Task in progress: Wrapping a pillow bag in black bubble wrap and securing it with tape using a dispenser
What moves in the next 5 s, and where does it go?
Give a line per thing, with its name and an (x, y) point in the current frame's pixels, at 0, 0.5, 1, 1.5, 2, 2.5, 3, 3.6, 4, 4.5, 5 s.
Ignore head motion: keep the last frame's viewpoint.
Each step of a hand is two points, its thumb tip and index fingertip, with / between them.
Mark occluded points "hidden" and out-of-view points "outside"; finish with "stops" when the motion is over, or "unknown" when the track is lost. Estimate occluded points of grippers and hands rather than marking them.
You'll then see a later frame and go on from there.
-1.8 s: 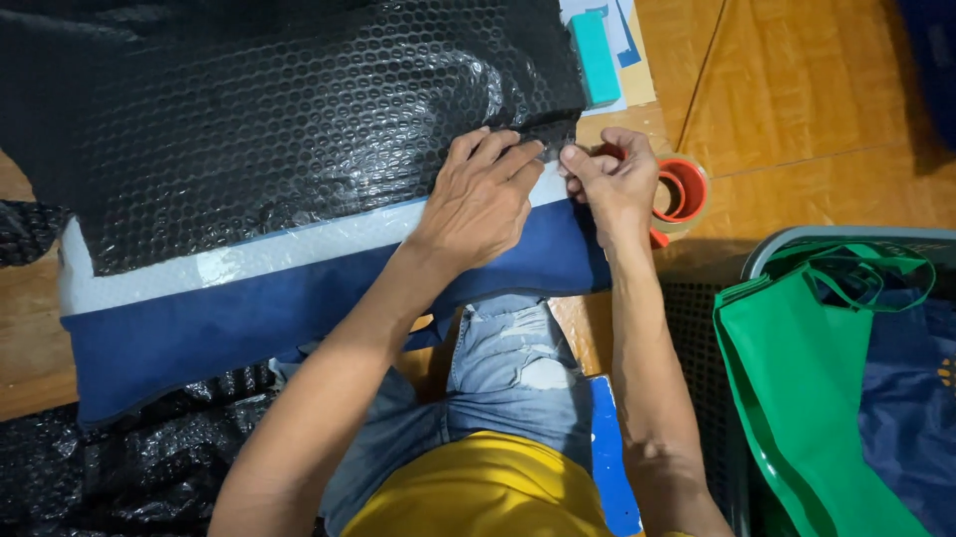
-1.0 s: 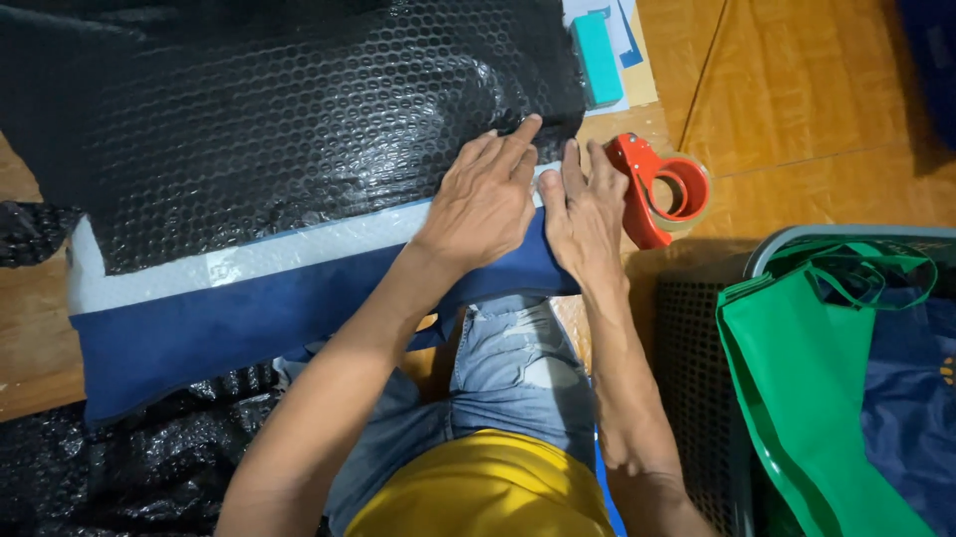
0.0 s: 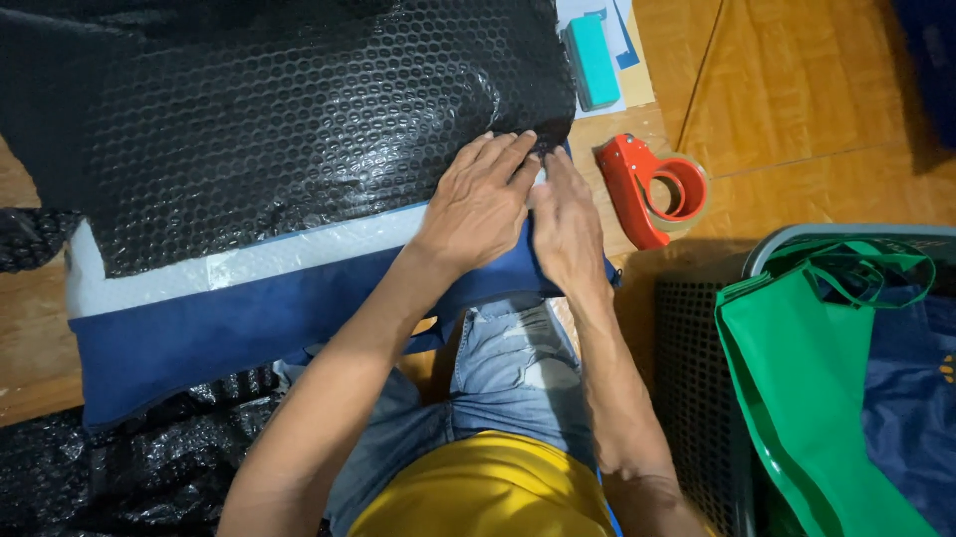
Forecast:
blue and white pillow bag: (326, 276) (326, 276) (326, 276) (326, 276) (326, 276) (326, 276) (299, 280) (242, 289) (280, 273) (307, 266) (356, 249)
black bubble wrap sheet: (299, 116) (307, 124) (309, 126) (310, 129) (305, 126) (290, 113) (291, 112) (204, 125) (226, 119) (263, 115) (300, 108)
left hand: (534, 191)/(537, 154) (528, 189)/(533, 159) (531, 189)/(535, 154) (529, 189)/(544, 126) (529, 191)/(548, 138) (325, 199)/(249, 138) (88, 255)/outside (50, 291)/(53, 257) (56, 251)/(55, 211) (75, 260)/(41, 215) (123, 238)/(88, 194)
right hand: (535, 188)/(552, 153) (549, 166)/(560, 167) (556, 144)/(566, 141) (528, 166)/(571, 142) (565, 147)/(560, 151) (520, 187)/(536, 159) (509, 197)/(541, 167) (114, 240)/(75, 195) (103, 294)/(61, 240) (376, 201)/(414, 132) (541, 162)/(553, 122)

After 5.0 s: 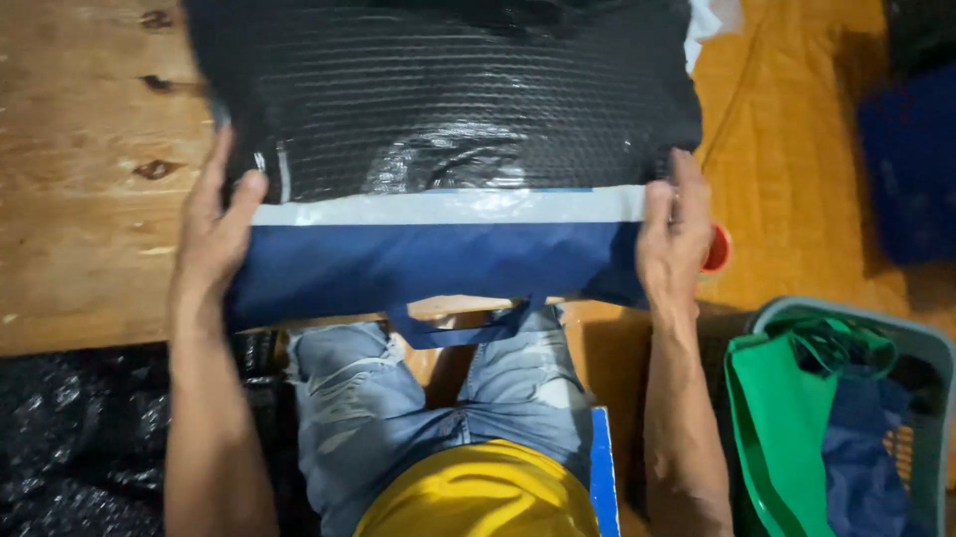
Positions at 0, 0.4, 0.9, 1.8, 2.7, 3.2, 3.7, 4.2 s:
red tape dispenser: (717, 246) (693, 228) (743, 292) (486, 370) (463, 376) stops
black bubble wrap sheet: (448, 97) (453, 95) (449, 120) stops
left hand: (261, 179)/(232, 130) (252, 182)/(219, 140) (250, 258)/(221, 222) (435, 340)/(421, 297) (417, 345)/(402, 315) (406, 340)/(385, 303) (389, 327)/(366, 299) (391, 314)/(369, 289)
right hand: (653, 190)/(670, 159) (684, 262)/(690, 249) (750, 323)/(748, 304) (456, 435)/(482, 385) (438, 440)/(466, 389) (438, 430)/(466, 393) (435, 440)/(471, 408) (450, 427)/(473, 396)

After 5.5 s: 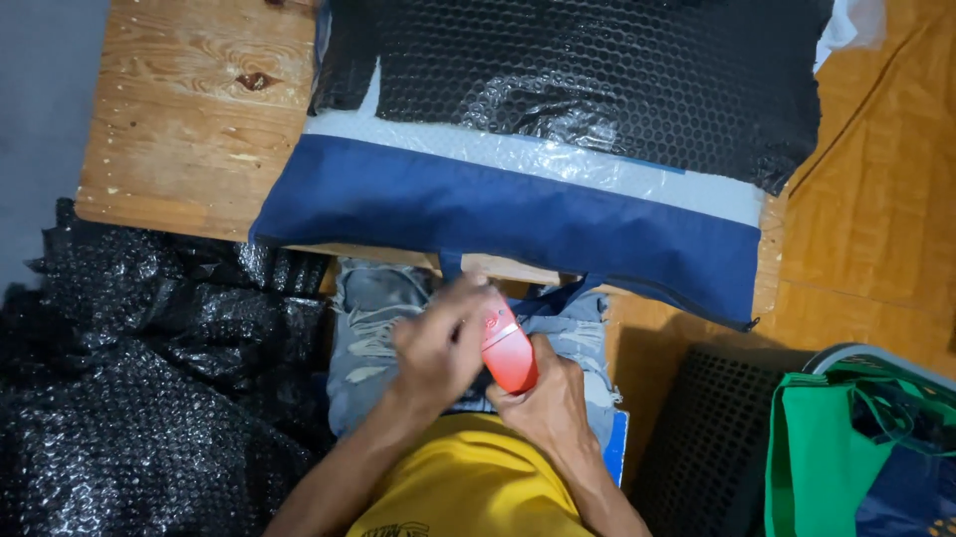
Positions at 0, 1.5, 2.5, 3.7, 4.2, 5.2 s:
red tape dispenser: (506, 346) (610, 292) (785, 247) (798, 258) stops
piece of clear tape: (490, 310) (654, 290) (587, 291) (466, 227) (434, 205) (338, 67)
left hand: (484, 300)/(479, 283) (678, 365)/(696, 335) (568, 295)/(565, 253) (430, 239)/(405, 193) (423, 212)/(374, 171) (346, 118)/(316, 91)
right hand: (505, 380)/(520, 363) (614, 332)/(640, 349) (779, 253)/(810, 268) (476, 234)/(475, 237) (453, 216)/(451, 215) (353, 44)/(372, 47)

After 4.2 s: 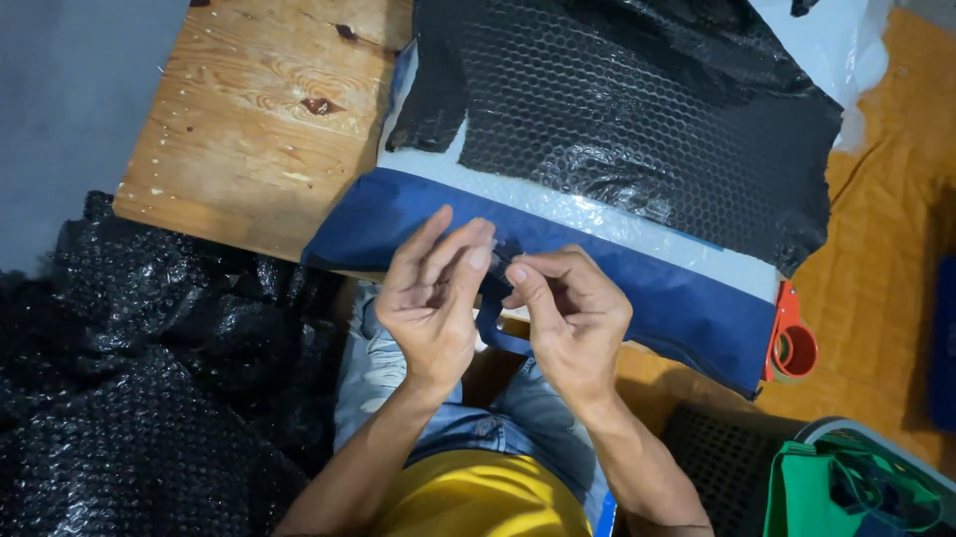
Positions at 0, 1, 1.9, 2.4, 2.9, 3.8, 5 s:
piece of clear tape: (500, 254) (417, 111) (383, 132) (362, 133) (383, 143) (389, 141) (387, 132)
left hand: (486, 258)/(443, 214) (402, 152)/(377, 124) (404, 157)/(369, 144) (409, 160)/(375, 148) (409, 163)/(373, 141) (376, 172)/(373, 141) (379, 164)/(378, 164)
right hand: (515, 265)/(512, 264) (436, 93)/(451, 97) (370, 121)/(382, 112) (344, 126)/(358, 119) (382, 139)/(394, 125) (385, 115)/(403, 125) (400, 116)/(393, 114)

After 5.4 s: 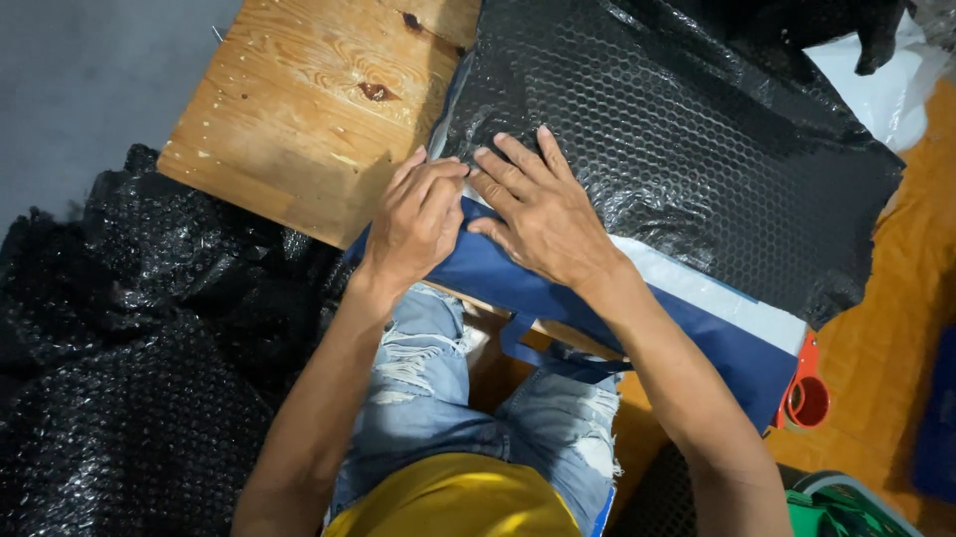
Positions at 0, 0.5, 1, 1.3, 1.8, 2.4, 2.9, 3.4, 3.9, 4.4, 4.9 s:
left hand: (458, 190)/(462, 182) (459, 192)/(469, 147) (451, 176)/(434, 113) (442, 174)/(471, 142) (434, 175)/(467, 141) (436, 177)/(461, 147) (492, 179)/(504, 131) (511, 190)/(509, 135) (514, 192)/(508, 133) (508, 183)/(468, 148) (438, 151)/(418, 138)
right hand: (465, 224)/(473, 174) (465, 224)/(472, 184) (469, 220)/(470, 188) (458, 224)/(472, 165) (462, 224)/(463, 163) (457, 224)/(472, 167) (496, 215)/(532, 148) (522, 212)/(550, 143) (836, 413)/(861, 403) (788, 401)/(808, 393) (548, 270)/(579, 211)

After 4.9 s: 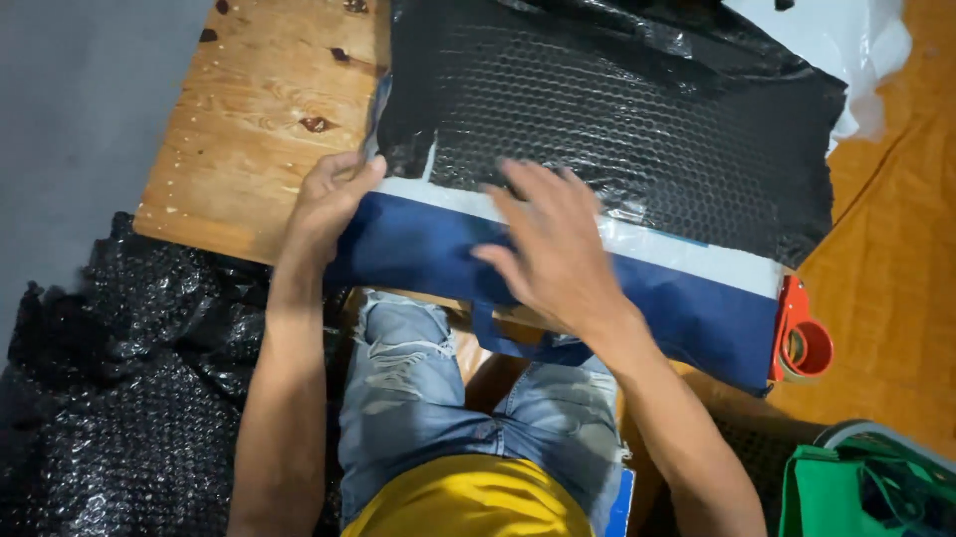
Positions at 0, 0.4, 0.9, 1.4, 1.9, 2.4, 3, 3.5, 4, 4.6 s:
red tape dispenser: (799, 334) (799, 334) (799, 334) (799, 334) (799, 334) (806, 315) (650, 426) (566, 421) (544, 417) (554, 426)
left hand: (377, 167)/(366, 161) (387, 176)/(379, 170) (381, 184)/(376, 157) (366, 188)/(396, 148) (455, 209)/(437, 137) (474, 239)/(426, 152) (574, 328)/(621, 344) (555, 375)/(561, 357) (523, 346)/(527, 327) (493, 333)/(493, 314)
right hand: (480, 253)/(497, 193) (392, 232)/(390, 179) (390, 221)/(392, 180) (378, 224)/(413, 135) (765, 305)/(797, 288) (785, 339)/(805, 342) (610, 467)/(647, 440) (533, 469)/(571, 437) (524, 446)/(556, 431) (532, 459)/(560, 450)

